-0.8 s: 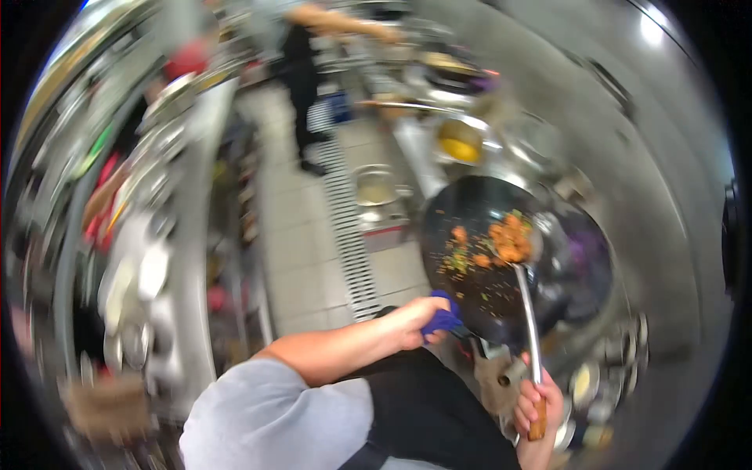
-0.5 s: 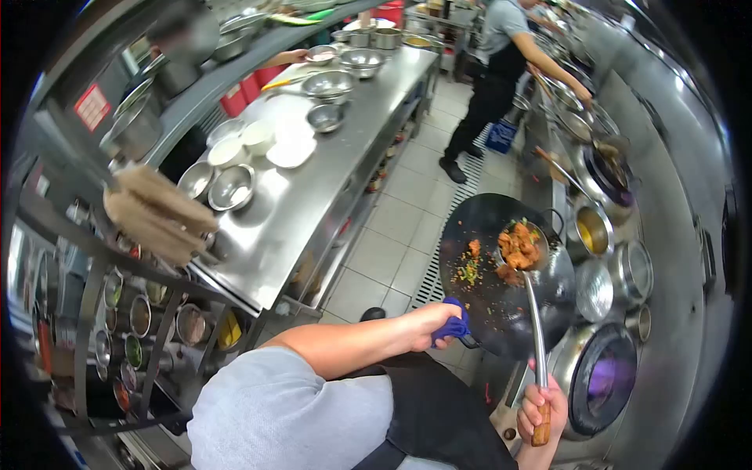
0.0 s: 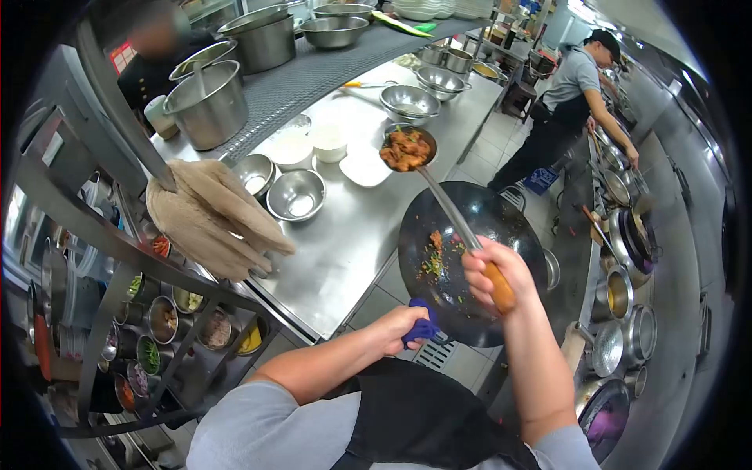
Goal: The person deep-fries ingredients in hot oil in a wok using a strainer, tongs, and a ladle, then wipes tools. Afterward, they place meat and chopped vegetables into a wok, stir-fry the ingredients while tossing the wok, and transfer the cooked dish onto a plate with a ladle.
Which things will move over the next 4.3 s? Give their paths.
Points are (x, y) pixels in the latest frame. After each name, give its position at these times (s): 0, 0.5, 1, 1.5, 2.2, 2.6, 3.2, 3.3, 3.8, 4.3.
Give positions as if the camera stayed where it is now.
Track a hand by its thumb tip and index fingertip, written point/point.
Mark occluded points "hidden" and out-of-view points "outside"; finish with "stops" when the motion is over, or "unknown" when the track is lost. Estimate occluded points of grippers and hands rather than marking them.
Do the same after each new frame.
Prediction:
black wok: (470, 263) (457, 257) (472, 270) (498, 281) (476, 324) (486, 301) (447, 277) (444, 273) (432, 247) (417, 230)
steel ladle with wooden grip: (443, 200) (399, 181) (546, 256) (557, 347) (517, 356) (507, 322) (413, 190) (403, 185) (406, 171) (412, 165)
blue cloth: (421, 324) (404, 313) (433, 329) (463, 331) (439, 358) (446, 341) (406, 327) (403, 323) (390, 302) (378, 297)
portion of fried meat pieces: (407, 149) (366, 168) stops
portion of meat with chopped vegetables: (434, 255) (424, 266) (459, 265) (485, 253) (498, 317) (481, 262) (384, 153) (376, 156) (366, 164) (366, 164)
left hand: (430, 312)/(428, 319) (414, 304)/(412, 309) (441, 314)/(442, 320) (466, 321)/(469, 326) (447, 349)/(444, 353) (454, 335)/(452, 336) (414, 320)/(413, 323) (411, 316)/(409, 320) (399, 294)/(399, 297) (382, 286)/(382, 285)
right hand: (481, 250)/(466, 239) (422, 239)/(426, 215) (523, 383)/(539, 349) (532, 405)/(542, 383) (525, 393)/(521, 388) (511, 364)/(510, 359) (433, 235)/(430, 230) (423, 230)/(416, 218) (436, 227)/(437, 198) (452, 230)/(452, 198)

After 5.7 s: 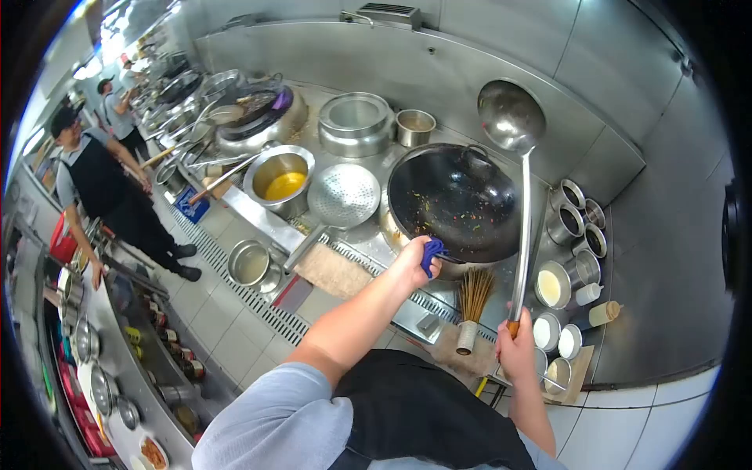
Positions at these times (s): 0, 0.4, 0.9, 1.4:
black wok: (454, 203) (443, 184) (418, 178) (418, 178)
steel ladle with wooden grip: (525, 206) (454, 118) (407, 119) (368, 111)
blue cloth: (431, 255) (429, 246) (333, 254) (334, 253)
left hand: (432, 241)/(435, 248) (431, 227)/(433, 246) (332, 245)/(353, 248) (334, 245)/(355, 245)
right hand: (501, 326)/(504, 320) (480, 178)/(479, 175) (419, 122)/(423, 123) (383, 128)/(383, 129)

